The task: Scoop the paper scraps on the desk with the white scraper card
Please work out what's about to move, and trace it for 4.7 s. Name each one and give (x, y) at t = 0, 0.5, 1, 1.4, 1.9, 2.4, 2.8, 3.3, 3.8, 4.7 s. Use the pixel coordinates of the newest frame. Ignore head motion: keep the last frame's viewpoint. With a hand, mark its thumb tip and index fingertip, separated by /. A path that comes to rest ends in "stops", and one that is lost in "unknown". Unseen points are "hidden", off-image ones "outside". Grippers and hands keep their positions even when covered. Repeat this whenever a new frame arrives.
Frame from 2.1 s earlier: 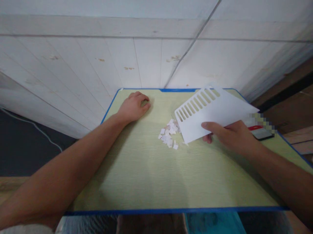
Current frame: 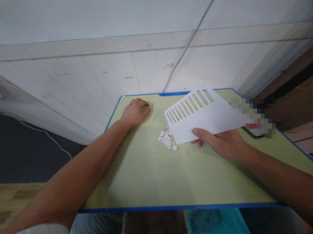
white slotted scraper card: (202, 116) (204, 114) (168, 120) (150, 141) (198, 175) (164, 149) (192, 171) (199, 159) (201, 172) (224, 147)
left hand: (149, 109)/(149, 107) (150, 109)/(150, 107) (135, 105)/(135, 102) (129, 108)/(130, 106) stops
right hand: (190, 131)/(200, 142) (191, 130)/(203, 145) (162, 136)/(171, 150) (147, 156)/(147, 160) (192, 189)/(203, 210) (160, 162)/(159, 166) (183, 183)/(189, 200) (189, 174)/(195, 179) (190, 183)/(199, 199) (217, 152)/(211, 152)

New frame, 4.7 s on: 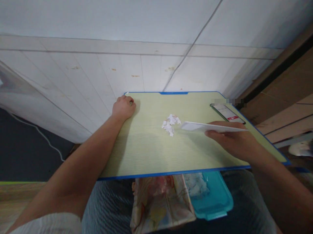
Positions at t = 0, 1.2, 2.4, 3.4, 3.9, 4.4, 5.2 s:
white slotted scraper card: (210, 127) (226, 130) outside (248, 121) (226, 127) (227, 134) (226, 135)
left hand: (133, 103)/(134, 103) (133, 103)/(134, 103) (134, 102)/(132, 102) (144, 100)/(142, 98) stops
right hand: (206, 131)/(202, 133) (213, 133)/(211, 132) (276, 123)/(286, 117) unknown

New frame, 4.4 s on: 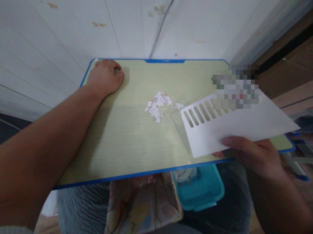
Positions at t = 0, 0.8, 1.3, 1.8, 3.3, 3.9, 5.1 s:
white slotted scraper card: (234, 120) (233, 122) (234, 124) (236, 102) (180, 91) (178, 95) (177, 127)
right hand: (215, 137)/(219, 149) (213, 138)/(219, 150) (215, 141)/(219, 152) (217, 112)/(219, 119) (172, 110)/(183, 120) (178, 120)/(188, 124) (190, 146)/(195, 146)

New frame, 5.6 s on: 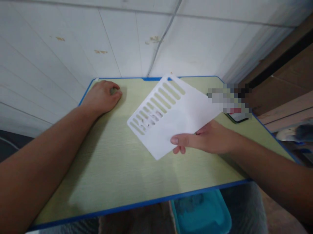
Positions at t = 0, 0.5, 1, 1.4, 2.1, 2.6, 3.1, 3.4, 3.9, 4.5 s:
white slotted scraper card: (172, 116) (183, 103) (179, 103) (175, 109) (173, 117) (173, 115) (177, 115) (176, 126) (177, 131) (173, 145)
left hand: (120, 91)/(119, 90) (121, 94)/(123, 91) (122, 96)/(126, 90) (121, 95)/(125, 90) (121, 93)/(121, 90) stops
right hand: (168, 149)/(172, 145) (173, 125)/(183, 142) (164, 129)/(170, 143) (160, 137)/(177, 147) (167, 150)/(180, 152) (167, 142)/(179, 147) (178, 140)/(188, 144) (183, 146)/(191, 147) (188, 148)/(190, 146) (188, 166)/(186, 159)

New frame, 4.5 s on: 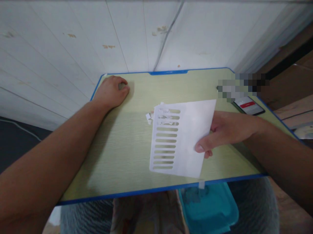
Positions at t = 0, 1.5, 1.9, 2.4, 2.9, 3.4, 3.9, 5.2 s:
white slotted scraper card: (181, 136) (203, 84) (204, 80) (199, 83) (202, 79) (200, 85) (206, 81) (196, 93)
right hand: (197, 155)/(194, 150) (185, 109)/(197, 116) (185, 106)/(196, 115) (182, 109)/(194, 118) (183, 108)/(195, 118) (184, 109)/(196, 117) (190, 102)/(199, 107) (184, 114)/(196, 120)

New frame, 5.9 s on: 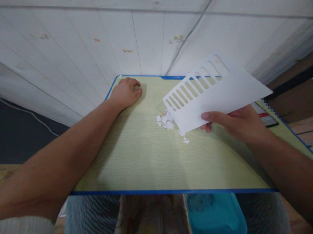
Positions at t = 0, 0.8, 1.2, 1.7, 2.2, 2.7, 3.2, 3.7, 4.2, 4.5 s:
white slotted scraper card: (212, 94) (211, 94) (208, 99) (208, 100) (207, 101) (212, 98) (212, 100) (214, 98) (211, 100) (214, 97)
right hand: (195, 117)/(206, 126) (195, 116)/(206, 124) (196, 118)/(207, 126) (197, 120)/(207, 126) (198, 122)/(206, 125) (199, 122)/(212, 124) (202, 119)/(213, 122) (202, 119)/(213, 120) (203, 121)/(213, 123) (203, 119)/(213, 118)

